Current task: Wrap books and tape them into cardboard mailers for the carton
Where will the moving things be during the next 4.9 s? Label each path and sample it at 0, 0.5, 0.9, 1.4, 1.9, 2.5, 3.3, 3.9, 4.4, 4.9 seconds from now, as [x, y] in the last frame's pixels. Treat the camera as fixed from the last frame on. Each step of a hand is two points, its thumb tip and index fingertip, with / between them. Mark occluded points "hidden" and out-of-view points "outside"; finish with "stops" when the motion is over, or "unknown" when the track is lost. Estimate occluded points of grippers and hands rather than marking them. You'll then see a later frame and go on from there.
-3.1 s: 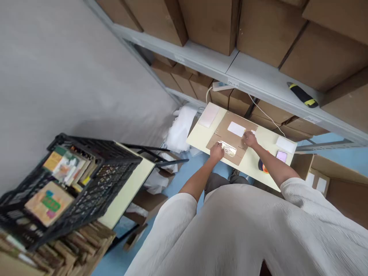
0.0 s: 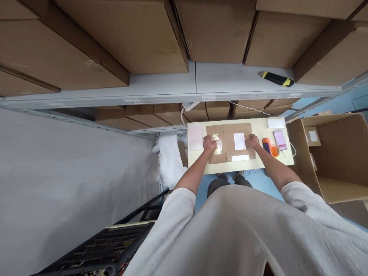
brown cardboard mailer with white labels: [231, 143] [230, 136] [235, 132] [235, 140] [234, 145] [234, 145] [236, 139] [235, 142] [235, 141] [238, 142]
left hand: [214, 141]/[211, 136] [209, 135]/[203, 129] unknown
right hand: [247, 140]/[249, 136] [252, 132]/[253, 130] [259, 130]/[259, 128] [264, 129]/[252, 133] [256, 136]/[247, 135] [251, 139]/[253, 123] [252, 129]/[249, 127] [247, 131]/[247, 128] [252, 133]/[251, 133] [268, 149]/[269, 151]

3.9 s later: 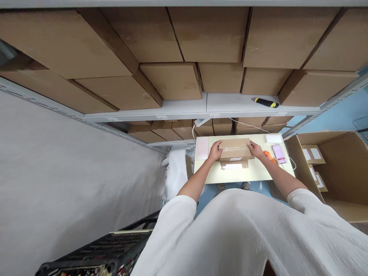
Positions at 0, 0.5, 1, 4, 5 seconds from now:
orange and blue tape dispenser: [269, 157] [269, 157] [267, 158] [246, 140] [241, 140]
left hand: [222, 148]/[222, 141] [238, 156]/[239, 149] [237, 155]/[237, 147] [236, 140]/[231, 135] [214, 145]/[207, 142]
right hand: [246, 143]/[247, 141] [251, 144]/[250, 145] [268, 161]/[268, 163] [248, 148]/[251, 142] [243, 147]/[245, 141]

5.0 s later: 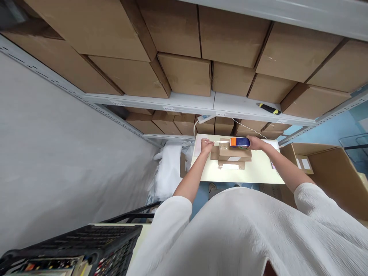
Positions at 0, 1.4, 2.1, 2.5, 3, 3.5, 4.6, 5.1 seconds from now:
orange and blue tape dispenser: [240, 142] [239, 142] [238, 143] [241, 144] [269, 148] [258, 149] [255, 148] [253, 149]
left hand: [214, 144]/[208, 140] [219, 148]/[218, 144] [225, 152]/[225, 140] stops
right hand: [243, 149]/[245, 143] [242, 149]/[244, 143] [243, 149]/[244, 143] [247, 150]/[247, 144] [274, 154]/[274, 149] [265, 155]/[263, 149] [261, 151]/[257, 145] [257, 154]/[256, 147]

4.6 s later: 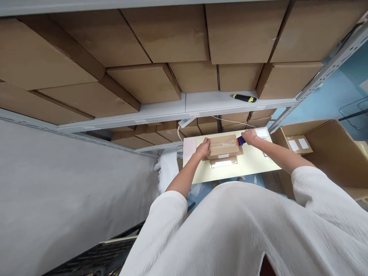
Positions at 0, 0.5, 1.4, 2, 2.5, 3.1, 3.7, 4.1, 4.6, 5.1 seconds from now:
orange and blue tape dispenser: [241, 140] [240, 142] [252, 142] [252, 148] [248, 149] [254, 147] stops
left hand: [211, 151]/[211, 140] [211, 151]/[211, 140] [212, 152]/[210, 139] [210, 152]/[210, 139] [210, 152]/[210, 140] [213, 142]/[206, 136] [207, 139]/[206, 136] [207, 145]/[205, 145] [210, 153]/[206, 147] [211, 146]/[206, 141]
right hand: [248, 142]/[244, 137] [244, 146]/[243, 139] [253, 142]/[257, 144] [252, 153]/[253, 153] [245, 146]/[248, 143] [228, 141]/[234, 134] [233, 133]/[235, 131] [234, 141]/[236, 136] [236, 147]/[239, 143] [232, 141]/[235, 135]

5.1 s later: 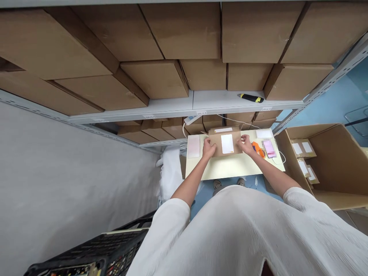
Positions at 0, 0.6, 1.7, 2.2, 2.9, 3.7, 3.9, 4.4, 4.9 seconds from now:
pink book wrapped in foam: [194, 146] [194, 146] [194, 146] [194, 146] [194, 146] [195, 145] [191, 138] [221, 138] [224, 149]
left hand: [215, 144]/[210, 139] [215, 152]/[216, 144] [216, 163]/[216, 151] [206, 153]/[208, 147] [191, 151]/[189, 151] [193, 151]/[191, 149] [188, 146]/[188, 143] [209, 142]/[212, 139] [214, 142]/[217, 139]
right hand: [237, 140]/[240, 135] [244, 141]/[246, 137] [232, 158]/[231, 138] [230, 157]/[231, 138] [232, 159]/[233, 138] [231, 159]/[231, 137] [230, 159]/[231, 138] [233, 156]/[236, 136] [240, 150]/[242, 137]

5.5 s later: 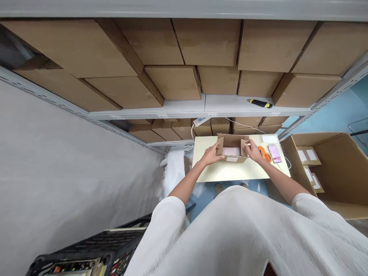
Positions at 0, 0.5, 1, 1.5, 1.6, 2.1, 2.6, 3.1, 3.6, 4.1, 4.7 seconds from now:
orange and blue tape dispenser: [265, 154] [265, 154] [265, 154] [265, 154] [265, 154] [261, 153] [261, 154] [261, 151] [237, 138] stops
left hand: [223, 157]/[220, 143] [221, 149]/[218, 140] [220, 151]/[220, 144] [222, 153]/[222, 147] [224, 154]/[224, 147] [224, 153]/[224, 147] [224, 153]/[224, 147] [224, 153]/[224, 147] [224, 153]/[225, 147] [222, 150]/[225, 146] [229, 143]/[226, 140]
right hand: [245, 144]/[246, 136] [242, 141]/[247, 133] [244, 151]/[242, 147] [239, 149]/[236, 143] [241, 150]/[239, 144] [260, 157]/[262, 157] [260, 158]/[261, 159] [263, 156]/[263, 157] [244, 137]/[241, 140] [239, 148]/[240, 142] [242, 149]/[241, 142]

